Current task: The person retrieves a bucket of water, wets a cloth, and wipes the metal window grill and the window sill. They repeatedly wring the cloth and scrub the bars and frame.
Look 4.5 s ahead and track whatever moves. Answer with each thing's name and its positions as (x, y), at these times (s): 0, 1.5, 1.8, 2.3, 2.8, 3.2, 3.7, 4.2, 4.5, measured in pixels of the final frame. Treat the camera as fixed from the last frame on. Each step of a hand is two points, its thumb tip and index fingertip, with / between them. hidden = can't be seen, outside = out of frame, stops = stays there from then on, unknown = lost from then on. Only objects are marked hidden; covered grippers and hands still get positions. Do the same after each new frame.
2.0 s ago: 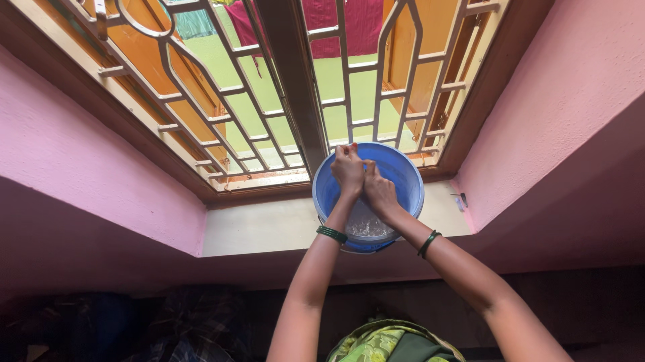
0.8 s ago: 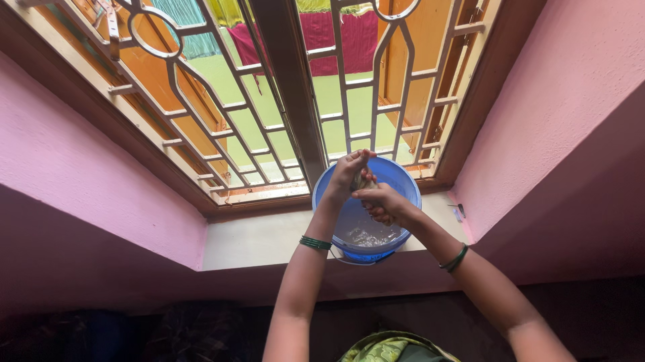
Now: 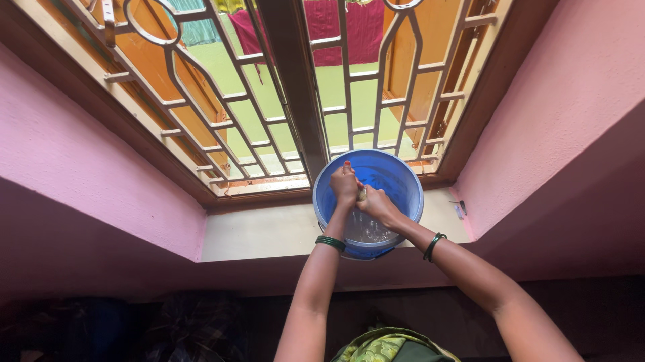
blue plastic bucket: (368, 204) (368, 204) (368, 204) (363, 199) (385, 198) (409, 198) (406, 193) stops
beige cleaning cloth: (361, 193) (359, 186) (365, 171) (321, 187) (349, 188) (376, 190) (318, 199) (269, 188) (249, 187)
left hand: (347, 160)/(355, 173) (336, 152)/(345, 161) (354, 161)/(335, 158) (304, 169)/(296, 173) (328, 174)/(325, 177) (356, 176)/(352, 175) (309, 187)/(290, 178) (262, 185)/(250, 168) (247, 192)/(232, 163)
right hand: (354, 200)/(363, 196) (354, 195)/(367, 188) (358, 185)/(378, 170) (392, 171)/(399, 154) (425, 169)/(422, 156) (447, 165)/(443, 153) (332, 205)/(333, 197) (275, 182)/(281, 182) (257, 186)/(262, 183)

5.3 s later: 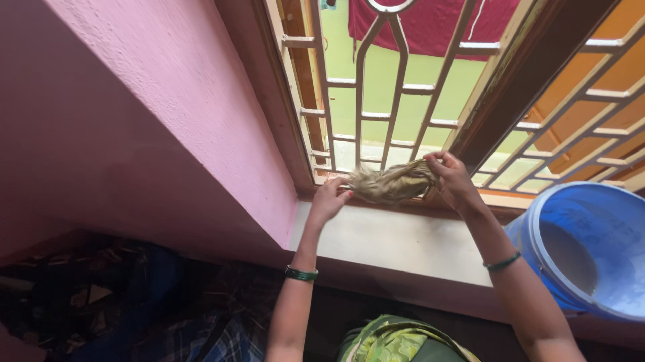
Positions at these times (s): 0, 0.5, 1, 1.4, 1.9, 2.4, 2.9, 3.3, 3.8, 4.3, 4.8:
beige cleaning cloth: (394, 183) (409, 211) (419, 173) (408, 187) (418, 195) (403, 223) (400, 207) (378, 181) (393, 168) (386, 185) (379, 168)
left hand: (351, 194)/(347, 182) (406, 197)/(405, 184) (392, 178)/(393, 179) (354, 182)/(354, 171) (369, 191)/(356, 190) (416, 198)/(415, 175) (374, 176)/(385, 161) (377, 139)/(377, 135) (363, 208)/(376, 193) (376, 163)/(374, 155) (378, 153)/(375, 147)
right hand: (431, 156)/(426, 155) (429, 189)/(420, 169) (451, 161)/(455, 148) (434, 167)/(432, 165) (461, 195)/(451, 183) (420, 209)/(410, 200) (420, 207)/(410, 186) (390, 195)/(397, 174) (413, 139)/(403, 131) (428, 142)/(409, 127) (415, 156)/(418, 145)

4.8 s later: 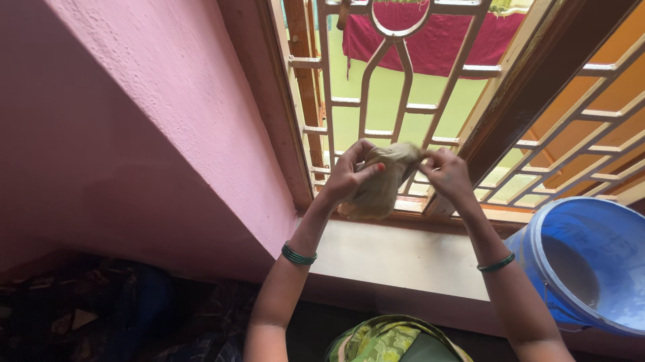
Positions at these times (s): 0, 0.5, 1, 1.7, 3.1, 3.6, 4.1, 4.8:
beige cleaning cloth: (382, 179) (418, 112) (396, 71) (364, 42) (317, 105) (345, 138) (360, 136) (373, 139)
left hand: (382, 164)/(378, 157) (368, 152)/(369, 131) (302, 91)/(272, 66) (295, 99)/(277, 78) (295, 100)/(284, 78) (296, 100)/(285, 78) (296, 97)/(285, 75) (301, 101)/(290, 78)
right hand: (417, 166)/(419, 155) (385, 127)/(422, 84) (390, 64)/(380, 39) (354, 43)/(337, 16) (314, 118)/(301, 97) (337, 141)/(337, 115) (361, 123)/(351, 101) (402, 99)/(391, 80)

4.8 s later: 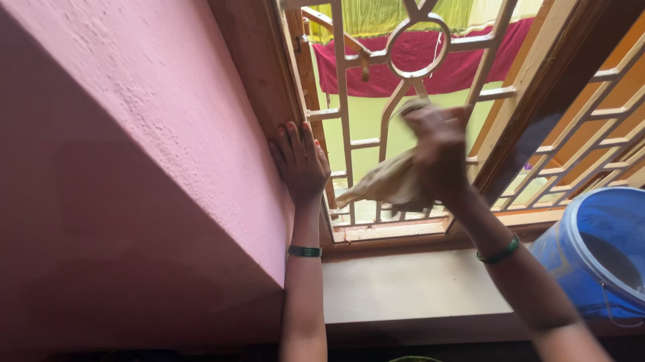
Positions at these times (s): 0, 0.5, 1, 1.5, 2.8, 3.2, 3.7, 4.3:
beige cleaning cloth: (401, 173) (431, 160) (444, 160) (468, 180) (433, 200) (412, 185) (406, 177) (402, 219)
left hand: (317, 144)/(305, 124) (318, 146)/(307, 126) (317, 146)/(306, 126) (317, 146)/(305, 126) (322, 150)/(312, 132) stops
right hand: (425, 131)/(410, 115) (440, 156)/(443, 126) (444, 160)/(435, 137) (479, 176)/(478, 141) (433, 212)/(426, 192) (414, 188)/(407, 167) (407, 195)/(398, 170) (382, 219)/(372, 203)

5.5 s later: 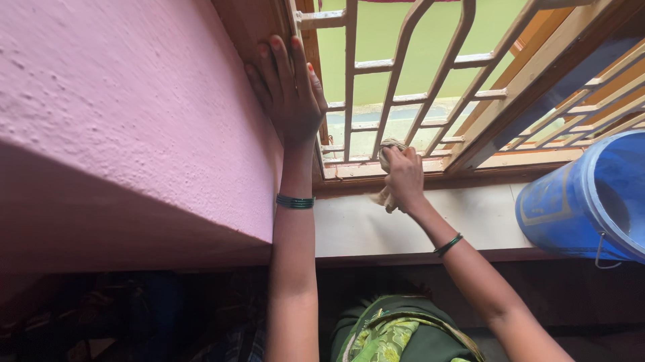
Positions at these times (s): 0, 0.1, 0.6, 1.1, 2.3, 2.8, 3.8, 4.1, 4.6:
beige cleaning cloth: (390, 169) (386, 175) (359, 180) (397, 174) (336, 150) (423, 133) (496, 100) (512, 107) (495, 94)
right hand: (394, 170)/(384, 154) (396, 174)/(383, 157) (361, 171)/(351, 153) (368, 168)/(357, 153) (344, 166)/(328, 140) (438, 131)/(421, 107) (498, 105)/(497, 67) (530, 100)/(516, 63) (509, 77)/(498, 40)

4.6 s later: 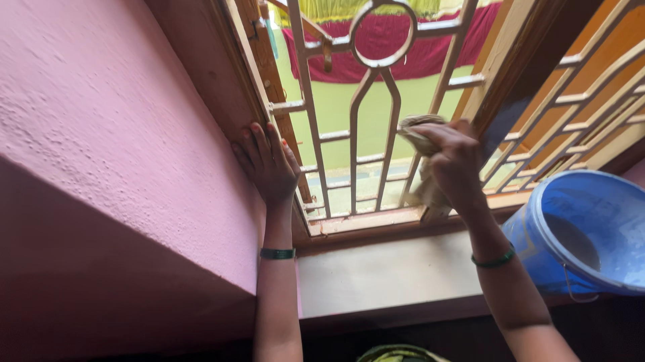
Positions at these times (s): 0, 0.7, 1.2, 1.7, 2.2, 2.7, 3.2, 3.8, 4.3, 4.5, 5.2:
beige cleaning cloth: (426, 156) (591, 74) (492, 101) (454, 156) (434, 206) (411, 224) (396, 214) (358, 245) (341, 273) (342, 270) (338, 243)
right hand: (433, 144)/(420, 120) (535, 42)/(516, 14) (473, 115)/(478, 106) (442, 172)/(445, 156) (424, 215)/(425, 197) (412, 221)/(411, 198) (395, 231)/(388, 205) (337, 243)/(323, 228) (326, 259)/(314, 239) (332, 253)/(332, 224) (319, 255)/(312, 228)

